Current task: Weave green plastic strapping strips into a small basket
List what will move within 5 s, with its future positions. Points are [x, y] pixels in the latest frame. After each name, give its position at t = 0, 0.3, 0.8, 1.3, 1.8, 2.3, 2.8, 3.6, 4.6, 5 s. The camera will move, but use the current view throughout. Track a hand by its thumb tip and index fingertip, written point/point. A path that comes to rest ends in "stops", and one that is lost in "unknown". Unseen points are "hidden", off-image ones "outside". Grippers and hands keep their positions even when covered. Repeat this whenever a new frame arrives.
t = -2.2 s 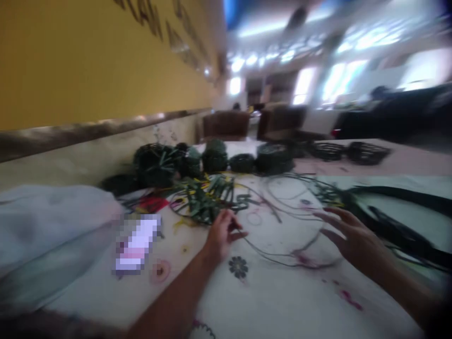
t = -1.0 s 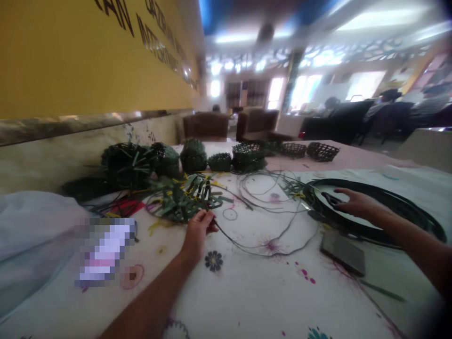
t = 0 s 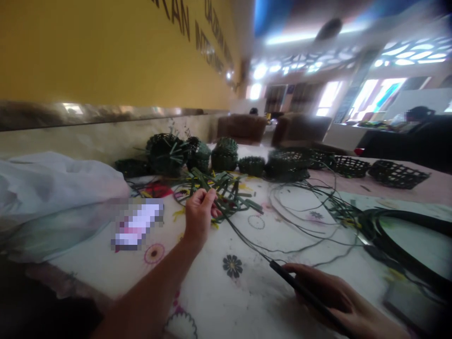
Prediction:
black-handled scissors: [291, 281] [289, 280] [290, 291] [294, 289] [294, 293] [292, 288] [292, 287] [289, 290] [290, 293] [292, 295]
long green plastic strapping strip: [247, 241] [246, 241] [252, 247] [256, 244] [254, 247] [253, 244] [253, 243] [253, 249] stops
left hand: [215, 190]/[214, 201] [217, 192]/[217, 203] [234, 205]/[226, 219] [234, 207]/[228, 220] [236, 209]/[230, 223] [236, 210]/[232, 222] [236, 210]/[233, 222] [240, 214]/[233, 226] stops
right hand: [306, 298]/[283, 268] [299, 298]/[279, 267] [294, 321]/[270, 274] [310, 326]/[276, 272] [292, 316]/[272, 274] [295, 304]/[279, 274] [295, 309]/[274, 278] [293, 313]/[277, 276] [288, 311]/[274, 280] [291, 314]/[275, 279]

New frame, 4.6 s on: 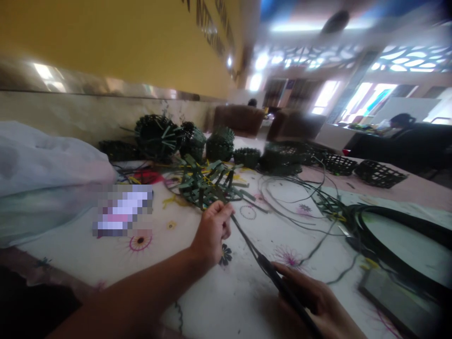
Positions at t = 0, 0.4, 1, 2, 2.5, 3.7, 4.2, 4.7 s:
left hand: [236, 202]/[227, 214] [233, 202]/[226, 211] [236, 204]/[228, 214] [227, 198]/[220, 207] [235, 204]/[224, 213] [240, 205]/[224, 216] [236, 203]/[224, 213] [233, 203]/[224, 210]
right hand: [276, 297]/[262, 268] [278, 300]/[264, 267] [280, 301]/[265, 268] [279, 302]/[266, 271] [282, 304]/[268, 270] [280, 300]/[272, 267] [278, 299]/[267, 270] [279, 304]/[266, 271]

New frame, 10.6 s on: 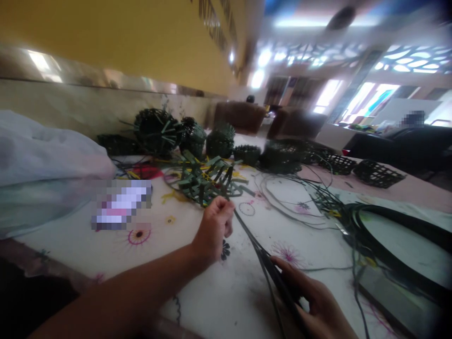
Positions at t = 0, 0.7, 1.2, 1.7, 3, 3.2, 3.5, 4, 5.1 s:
left hand: [238, 203]/[226, 213] [239, 202]/[225, 211] [233, 196]/[219, 205] [234, 196]/[222, 206] [233, 195]/[224, 203] [237, 200]/[227, 207] [236, 200]/[226, 208] [234, 197]/[228, 204] [239, 203]/[231, 212]

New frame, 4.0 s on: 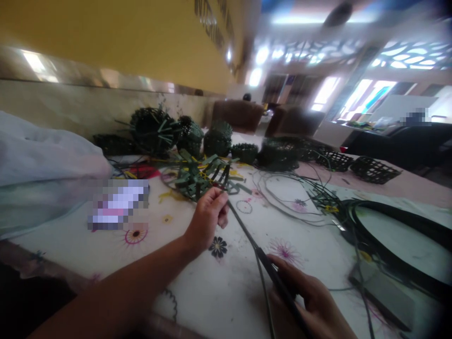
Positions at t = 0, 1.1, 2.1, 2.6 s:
long green plastic strapping strip: [246, 231] [247, 230] [252, 236] [254, 237]
left hand: [230, 194]/[223, 202] [235, 200]/[227, 210] [241, 209]/[234, 221] [242, 209]/[236, 221]

